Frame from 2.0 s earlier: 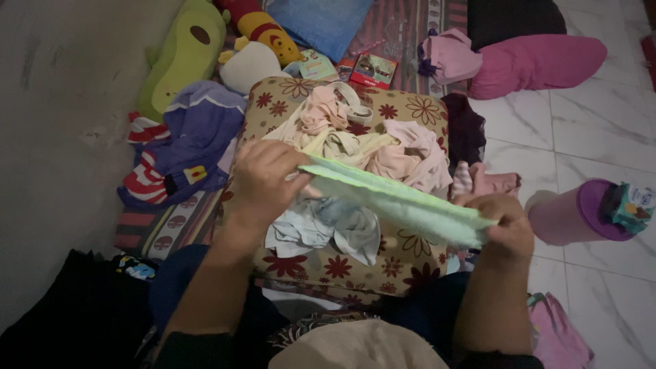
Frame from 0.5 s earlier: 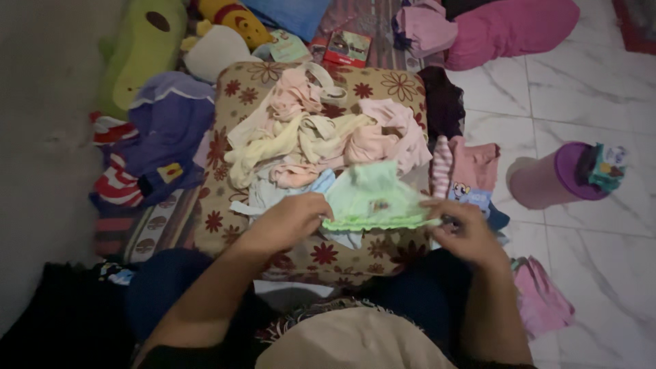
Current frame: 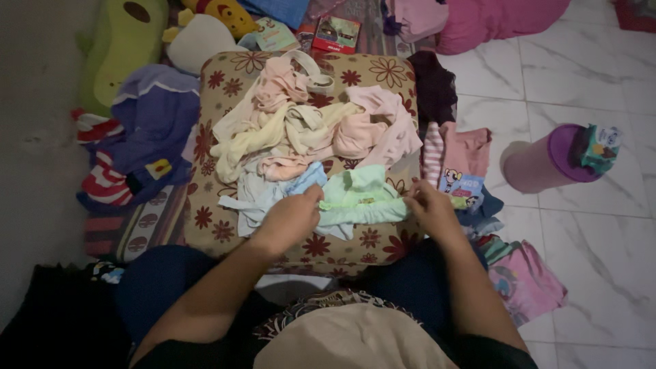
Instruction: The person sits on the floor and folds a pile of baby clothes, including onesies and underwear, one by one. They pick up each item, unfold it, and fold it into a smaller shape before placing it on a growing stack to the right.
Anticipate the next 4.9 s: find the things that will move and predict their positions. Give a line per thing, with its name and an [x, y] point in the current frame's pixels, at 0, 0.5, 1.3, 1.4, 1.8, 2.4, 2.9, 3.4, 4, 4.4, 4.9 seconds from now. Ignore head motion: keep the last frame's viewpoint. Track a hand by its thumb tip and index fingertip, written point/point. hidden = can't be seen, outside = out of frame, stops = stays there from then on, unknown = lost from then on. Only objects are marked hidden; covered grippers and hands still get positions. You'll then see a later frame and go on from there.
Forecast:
light green underwear: [361, 200] [358, 195] [371, 203] [378, 202] [350, 199] [354, 197] [365, 188] [365, 186] [365, 188] stops
left hand: [312, 209]/[316, 197] [325, 218]/[337, 205] [336, 190]/[337, 169] [360, 220]/[372, 191] [357, 236]/[353, 202] [351, 185]/[343, 180] [367, 209]/[377, 188] [367, 238]/[380, 195] [356, 204]/[362, 199] [358, 201]/[360, 190] [352, 188]/[351, 187]
right hand: [406, 199]/[411, 194] [388, 229]/[382, 207] [417, 186]/[418, 182] [412, 185]/[414, 181] [361, 192]/[366, 172] [351, 228]/[352, 193] [373, 235]/[375, 217] [370, 226]/[369, 213] [367, 224]/[368, 204] [372, 197]/[372, 189] [369, 207]/[369, 190]

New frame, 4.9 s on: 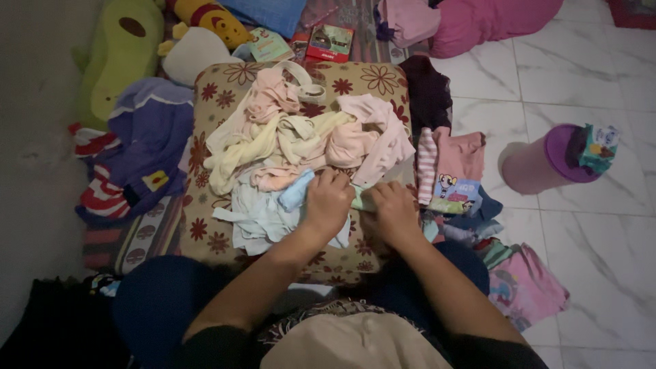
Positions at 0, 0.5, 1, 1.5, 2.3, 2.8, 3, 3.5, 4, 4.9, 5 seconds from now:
light green underwear: [361, 199] [361, 190] [364, 187] [363, 182] [376, 185] [393, 185] [386, 187] [376, 182] [372, 178] [402, 167] [394, 173]
rolled blue underwear: [295, 191] [295, 191] [295, 191] [295, 191] [295, 191] [295, 191] [295, 191] [295, 191] [295, 191] [309, 185] [311, 185]
left hand: [349, 195]/[348, 195] [351, 189]/[349, 184] [350, 196]/[353, 179] [355, 182]/[354, 169] [361, 188]/[355, 181] [379, 202]/[367, 190] [372, 198]/[365, 187] [360, 182]/[353, 174] [356, 171]/[360, 161] [345, 196]/[333, 155] [316, 203]/[307, 168]
right hand: [367, 214]/[367, 197] [373, 188]/[377, 183] [378, 198]/[374, 179] [379, 191]/[380, 178] [385, 198]/[392, 184] [411, 190]/[411, 176] [406, 189]/[392, 179] [398, 183]/[389, 180] [393, 181]/[385, 173] [403, 182]/[407, 165] [396, 185]/[397, 168]

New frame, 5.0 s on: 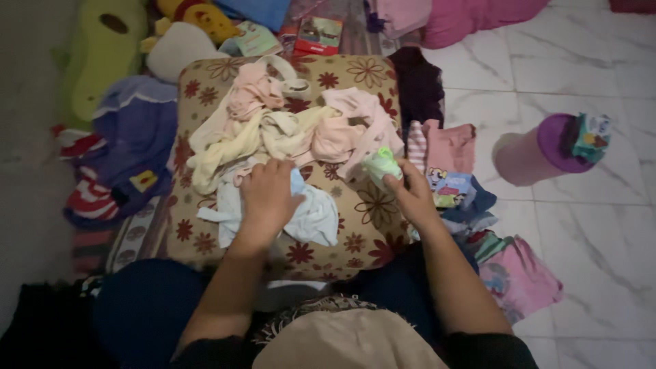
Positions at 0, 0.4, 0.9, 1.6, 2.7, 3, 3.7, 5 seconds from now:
light green underwear: [382, 166] [326, 187] [318, 182] [472, 180] hidden hidden hidden hidden
rolled blue underwear: [296, 181] [280, 184] [285, 161] [469, 163] hidden hidden hidden hidden
rolled peach underwear: [245, 176] hidden hidden hidden [438, 232] stops
pale pink crop top: [371, 123] [371, 123] [371, 123] [371, 123] [330, 123] [279, 182] [281, 186] [259, 195]
peach-pink top: [335, 138] [335, 138] [335, 138] [335, 138] [305, 148] [285, 159] [228, 190] [228, 190]
left hand: [305, 200]/[294, 165] [284, 201]/[272, 168] [292, 186]/[281, 150] [411, 217]/[414, 174] [299, 184]/[284, 150] [288, 180]/[280, 155] [304, 185]/[301, 175] [280, 187]/[282, 187]
right hand: [385, 177]/[385, 160] [333, 198]/[329, 181] [327, 196]/[323, 161] [453, 181]/[471, 165] [330, 161]/[329, 145] [309, 188]/[305, 162] [324, 150]/[325, 146] [315, 183]/[313, 173]

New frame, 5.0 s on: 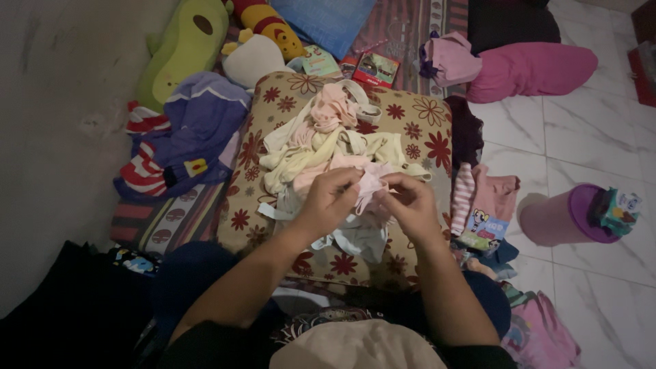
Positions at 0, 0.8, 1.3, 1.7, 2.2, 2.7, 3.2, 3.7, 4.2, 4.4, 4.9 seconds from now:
pale pink crop top: [371, 190] [374, 186] [370, 195] [378, 206] [416, 217] [417, 182] [392, 211] [385, 196] [376, 193] [375, 193] [388, 188]
left hand: [357, 189]/[356, 190] [330, 168]/[322, 170] [293, 160]/[279, 165] [244, 154]/[268, 156] [277, 151]/[256, 139] [309, 90]/[300, 82] [299, 234]/[301, 228] [327, 167]/[327, 154] [341, 223]/[331, 193] [333, 216]/[317, 201] [332, 178]/[333, 171]
right hand: [380, 194]/[378, 184] [426, 181]/[424, 180] [438, 189]/[443, 168] [492, 210]/[485, 206] [559, 223]/[547, 224] [545, 143]/[565, 148] [490, 260]/[484, 247] [452, 182]/[453, 175] [395, 240]/[413, 215] [404, 230]/[417, 215] [449, 197]/[448, 194]

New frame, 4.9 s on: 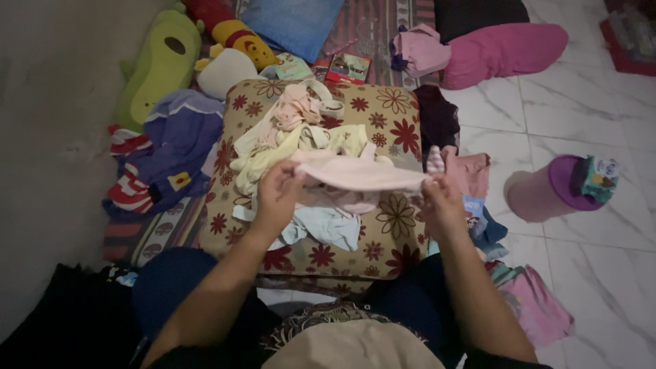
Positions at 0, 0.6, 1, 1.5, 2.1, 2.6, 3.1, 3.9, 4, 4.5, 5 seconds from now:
pale pink crop top: [361, 178] [366, 182] [362, 179] [367, 185] [360, 190] [384, 207] [410, 207] [378, 190] stops
cream crop top: [253, 136] [253, 136] [253, 136] [253, 136] [253, 136] [253, 136] [253, 136] [253, 136] [253, 136] [303, 104] [320, 122]
pale yellow garment: [277, 153] [277, 153] [277, 153] [277, 153] [277, 153] [277, 153] [277, 153] [260, 153] [257, 156] [211, 160] [236, 167]
peach garment: [296, 109] [296, 109] [296, 109] [296, 109] [296, 109] [296, 109] [296, 109] [296, 109] [296, 109] [294, 126] [290, 135]
peach-pink top: [285, 184] [285, 184] [285, 184] [285, 184] [285, 184] [285, 184] [285, 184] [240, 184] [227, 189] [210, 185] [214, 198]
pale blue-white top: [318, 225] [318, 225] [318, 225] [318, 225] [318, 225] [318, 225] [318, 225] [271, 218] [264, 221] [222, 233] [222, 233]
left hand: [303, 174]/[304, 167] [295, 143]/[299, 126] [285, 146]/[284, 128] [301, 144]/[297, 144] [368, 189]/[369, 176] [376, 216]/[372, 209] [389, 237]/[380, 205] [292, 200]/[300, 188] [284, 207]/[288, 192] [285, 202]/[278, 156] [308, 201]/[291, 165]
right hand: [427, 181]/[426, 179] [442, 163]/[449, 150] [456, 154]/[459, 145] [449, 149]/[454, 152] [370, 206]/[368, 163] [393, 200]/[392, 188] [420, 183]/[416, 171] [337, 159]/[336, 127] [323, 146]/[324, 112] [341, 123]/[342, 118] [407, 98]/[406, 91]

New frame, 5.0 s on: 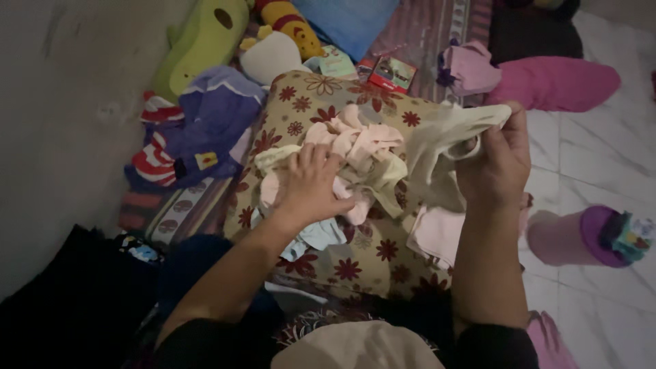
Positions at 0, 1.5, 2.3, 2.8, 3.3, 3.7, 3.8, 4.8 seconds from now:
cream crop top: [446, 144] [408, 208] [392, 206] [383, 232] [368, 207] [364, 202] [371, 198] [390, 228]
left hand: [350, 205]/[338, 165] [411, 221]/[389, 200] [379, 193]/[382, 188] [350, 194]/[358, 183] [343, 171]/[367, 174] [298, 156]/[327, 143] [290, 152]/[319, 138] [325, 206]/[319, 208]
right hand: [494, 123]/[494, 116] [425, 195]/[428, 199] [426, 192]/[430, 187] [419, 220]/[425, 186] [408, 205]/[385, 197] [417, 267]/[406, 247] [443, 256]/[432, 235] [449, 276]/[442, 248]

